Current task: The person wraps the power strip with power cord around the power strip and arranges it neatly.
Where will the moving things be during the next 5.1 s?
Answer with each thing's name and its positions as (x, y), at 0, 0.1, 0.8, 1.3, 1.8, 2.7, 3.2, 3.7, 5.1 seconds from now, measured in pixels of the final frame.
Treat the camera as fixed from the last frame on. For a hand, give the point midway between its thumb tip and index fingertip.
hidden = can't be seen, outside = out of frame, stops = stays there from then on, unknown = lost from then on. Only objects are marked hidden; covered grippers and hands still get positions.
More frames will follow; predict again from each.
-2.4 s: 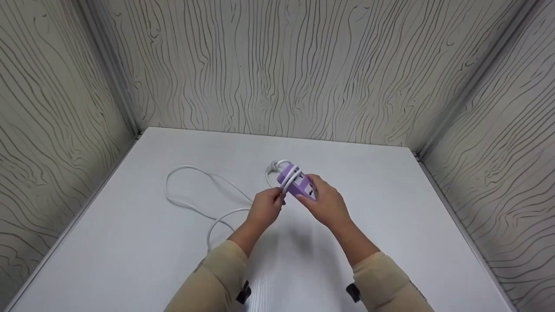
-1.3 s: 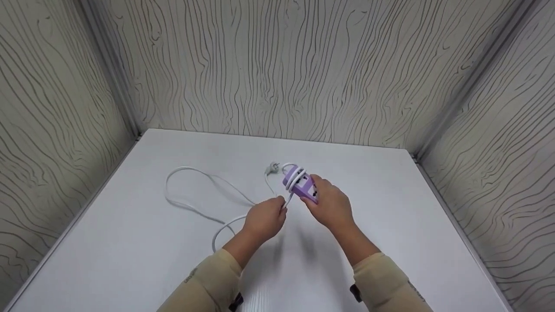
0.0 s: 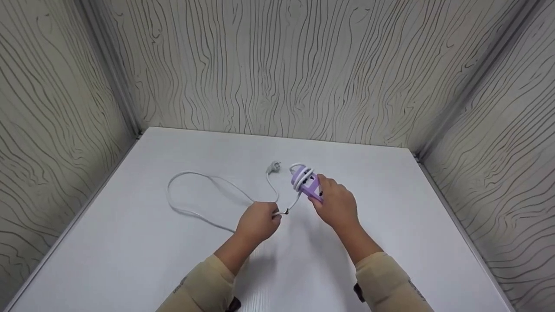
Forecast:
purple power strip with white cord: (308, 183) (310, 184) (306, 190) (299, 201) (294, 214) (293, 211) (295, 207) (296, 200) (296, 178)
left hand: (284, 224) (285, 225) (294, 214) (295, 205) (294, 202) (292, 196) (292, 194) (294, 191) (297, 211)
right hand: (321, 195) (323, 196) (319, 202) (309, 211) (303, 221) (301, 219) (301, 214) (303, 208) (308, 189)

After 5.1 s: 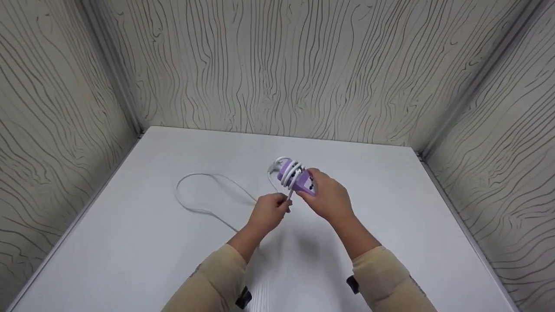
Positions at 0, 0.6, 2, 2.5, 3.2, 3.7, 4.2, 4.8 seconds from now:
purple power strip with white cord: (297, 178) (307, 176) (313, 181) (303, 189) (293, 205) (290, 214) (290, 213) (290, 207)
left hand: (298, 211) (295, 217) (301, 214) (302, 203) (295, 187) (289, 187) (285, 187) (289, 188)
right hand: (309, 189) (319, 188) (328, 193) (317, 201) (302, 212) (298, 222) (299, 220) (299, 213)

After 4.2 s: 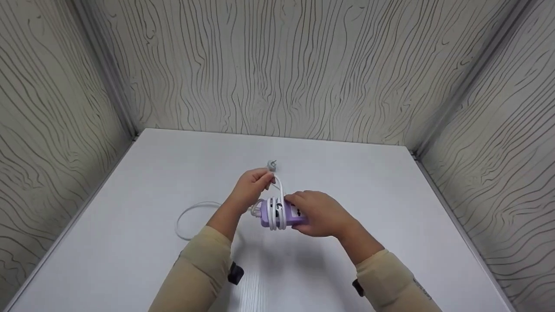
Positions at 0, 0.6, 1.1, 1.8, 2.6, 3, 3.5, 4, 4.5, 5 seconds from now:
purple power strip with white cord: (285, 213) (286, 207) (285, 199) (286, 188) (292, 178) (295, 175) (296, 176) (296, 182) (304, 181) (301, 187)
left hand: (280, 187) (284, 188) (285, 189) (284, 195) (272, 192) (277, 199) (285, 211) (287, 214) (292, 217) (296, 207)
right hand: (295, 220) (295, 213) (297, 207) (298, 197) (304, 190) (306, 188) (309, 190) (311, 194) (318, 196) (318, 201)

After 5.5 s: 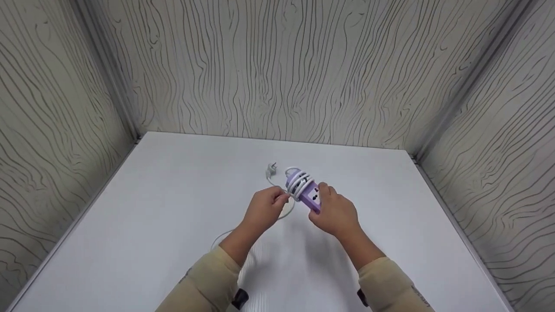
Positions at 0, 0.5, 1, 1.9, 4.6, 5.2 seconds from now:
purple power strip with white cord: (305, 190) (308, 180) (319, 178) (297, 207) (285, 188) (286, 179)
right hand: (321, 205) (324, 196) (336, 194) (313, 217) (301, 199) (303, 191)

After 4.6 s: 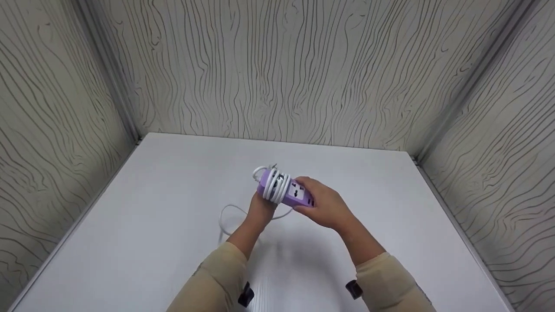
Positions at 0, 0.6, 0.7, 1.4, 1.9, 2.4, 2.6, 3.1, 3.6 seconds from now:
purple power strip with white cord: (286, 190) (287, 180) (288, 179) (308, 173) (308, 179) (302, 192) (299, 200) (294, 210) (291, 220)
right hand: (301, 200) (303, 192) (306, 191) (325, 187) (324, 193) (318, 204) (314, 210) (309, 217) (305, 227)

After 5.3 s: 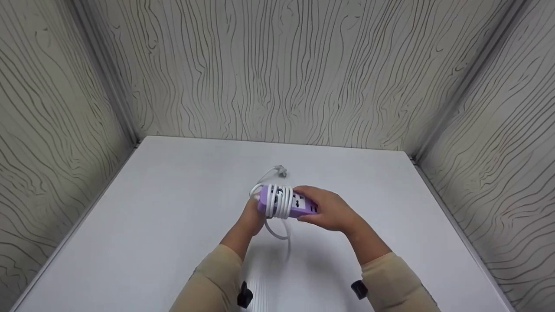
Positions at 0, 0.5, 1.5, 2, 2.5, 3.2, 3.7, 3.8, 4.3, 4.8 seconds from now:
purple power strip with white cord: (287, 203) (287, 190) (292, 178) (299, 176) (305, 179) (305, 183) (296, 197) (295, 201) (290, 215) (288, 225)
left hand: (280, 201) (281, 197) (290, 210) (294, 217) (296, 225) (293, 221) (289, 217) stops
right hand: (302, 211) (302, 201) (309, 193) (316, 191) (322, 194) (324, 198) (314, 210) (312, 213) (305, 223) (304, 231)

